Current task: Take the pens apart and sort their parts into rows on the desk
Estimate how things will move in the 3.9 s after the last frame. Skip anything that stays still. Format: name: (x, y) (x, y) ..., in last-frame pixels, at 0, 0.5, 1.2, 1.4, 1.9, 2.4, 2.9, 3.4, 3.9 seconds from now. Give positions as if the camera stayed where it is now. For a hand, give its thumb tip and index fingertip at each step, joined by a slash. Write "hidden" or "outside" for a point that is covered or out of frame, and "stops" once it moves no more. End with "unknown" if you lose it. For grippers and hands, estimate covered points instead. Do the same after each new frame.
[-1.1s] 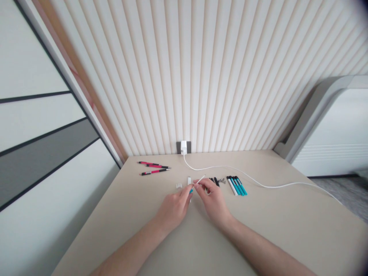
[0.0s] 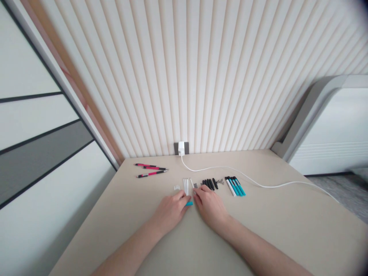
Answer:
teal pen barrel: (189, 204) (190, 199) (185, 189) (188, 190) (211, 178) (247, 184) (246, 183) (248, 183) (245, 183)
left hand: (187, 204)/(191, 201) (188, 202)/(191, 199) (184, 191)/(184, 186) (185, 192)/(185, 184) (182, 191)/(186, 188) (187, 197)/(192, 194) stops
right hand: (198, 196)/(194, 197) (196, 195)/(186, 191) (195, 192)/(190, 191) (195, 195)/(192, 193) (213, 184)/(212, 183) (251, 192)/(249, 188) (251, 191)/(249, 186) (256, 191)/(252, 191) (250, 192)/(245, 186)

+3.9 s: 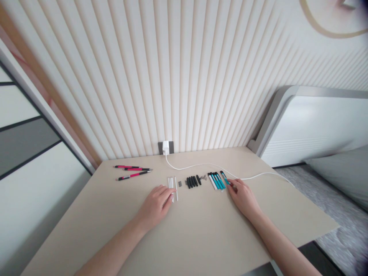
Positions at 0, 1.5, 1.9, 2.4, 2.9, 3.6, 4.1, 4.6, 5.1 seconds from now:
white ink refill: (176, 189) (176, 189) (176, 189) (176, 189) (176, 189) (176, 189) (176, 189) (171, 183) (170, 183)
left hand: (172, 196)/(177, 194) (147, 180)/(151, 176) (168, 194)/(173, 191) (170, 189)/(174, 187) (156, 186)/(155, 188) (159, 186)/(157, 189) (174, 201)/(179, 193) (177, 204)/(181, 202) (177, 202)/(180, 202)
right hand: (230, 186)/(226, 181) (224, 194)/(222, 195) (212, 203)/(208, 208) (171, 192)/(165, 192) (203, 182)/(202, 185) (201, 186)/(198, 186) (201, 186)/(198, 184) stops

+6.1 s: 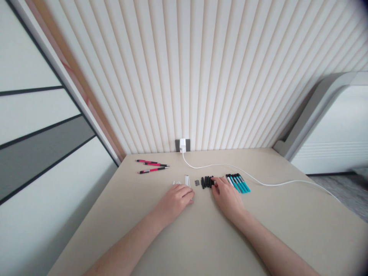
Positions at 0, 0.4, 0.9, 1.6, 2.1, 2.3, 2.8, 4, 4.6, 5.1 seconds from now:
left hand: (192, 200)/(195, 197) (179, 186)/(183, 180) (180, 186)/(184, 185) (177, 185)/(181, 186) (176, 185)/(180, 186) (176, 185)/(180, 185) (178, 187)/(182, 185) (190, 199)/(194, 197) stops
right hand: (215, 185)/(212, 180) (215, 186)/(212, 182) (215, 187)/(211, 181) (212, 187)/(209, 181) (213, 186)/(209, 180) (208, 188)/(205, 180) (206, 186)/(204, 180) (214, 187)/(214, 185) (213, 185)/(210, 179) (213, 185)/(210, 180)

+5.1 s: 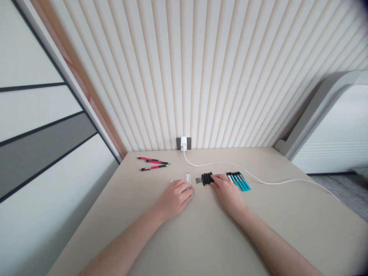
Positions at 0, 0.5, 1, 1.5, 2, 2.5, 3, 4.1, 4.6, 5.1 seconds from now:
red and black pen: (154, 167) (154, 167) (153, 168) (157, 170) (192, 188) (193, 194) (192, 194) (193, 193) (191, 190) (192, 193)
black pen grip: (163, 166) (163, 166) (162, 167) (162, 168) (196, 188) (199, 194) (197, 194) (199, 193) (196, 189) (197, 192)
silver pen tip: (168, 165) (168, 165) (167, 165) (166, 165) (201, 189) (204, 194) hidden hidden (203, 188) (204, 191)
left hand: (191, 196)/(195, 195) (191, 196)/(195, 194) (163, 172)/(168, 167) (158, 170)/(161, 169) (184, 189)/(191, 187) (192, 197)/(195, 194) (192, 197)/(190, 198) (191, 196)/(190, 197) (189, 193)/(189, 194) (191, 196)/(188, 198)
right hand: (213, 182)/(210, 178) (213, 183)/(209, 179) (214, 184)/(210, 179) (214, 183)/(209, 179) (207, 186)/(201, 187) (203, 189)/(204, 206) (203, 192)/(200, 194) (203, 190)/(202, 197) (201, 191)/(199, 190) (202, 189)/(204, 201)

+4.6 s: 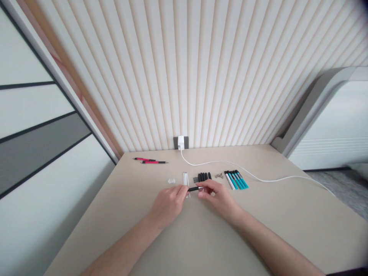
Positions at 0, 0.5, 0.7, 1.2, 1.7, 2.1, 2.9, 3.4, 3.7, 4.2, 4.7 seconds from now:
silver pen tip: (201, 188) (201, 190) (202, 192) (202, 190) (203, 185) (221, 174) (214, 177) (219, 175) (217, 179) stops
right hand: (199, 191)/(197, 189) (200, 189)/(202, 201) (200, 192)/(200, 194) (200, 191)/(198, 189) (207, 183)/(205, 183) (223, 175)/(219, 173) (214, 179)/(211, 178) (219, 175)/(216, 175) (219, 179)/(217, 179) (217, 177)/(214, 177) (200, 192)/(198, 192)

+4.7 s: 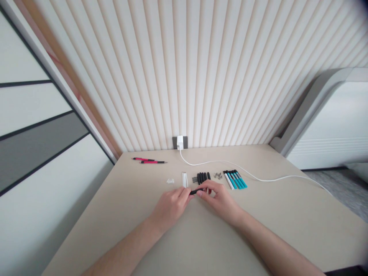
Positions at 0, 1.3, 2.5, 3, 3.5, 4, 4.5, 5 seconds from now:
red and black pen: (189, 194) (185, 188) (184, 188) (184, 188) (189, 195) (181, 185) (177, 182) (177, 182)
black pen grip: (195, 192) (217, 179) (212, 176) (210, 177) (210, 175) (210, 175) hidden hidden
left hand: (191, 196)/(189, 195) (183, 189)/(183, 194) (184, 190)/(183, 194) (183, 190)/(182, 195) (187, 197)/(188, 199) (180, 187)/(180, 191) (177, 184)/(176, 188) (177, 184)/(177, 189)
right hand: (198, 192)/(197, 191) (214, 179)/(212, 176) (215, 181)/(213, 180) (216, 182)/(212, 179) (200, 193)/(198, 197) (207, 183)/(200, 181) (195, 182)/(188, 180) (196, 181)/(189, 179)

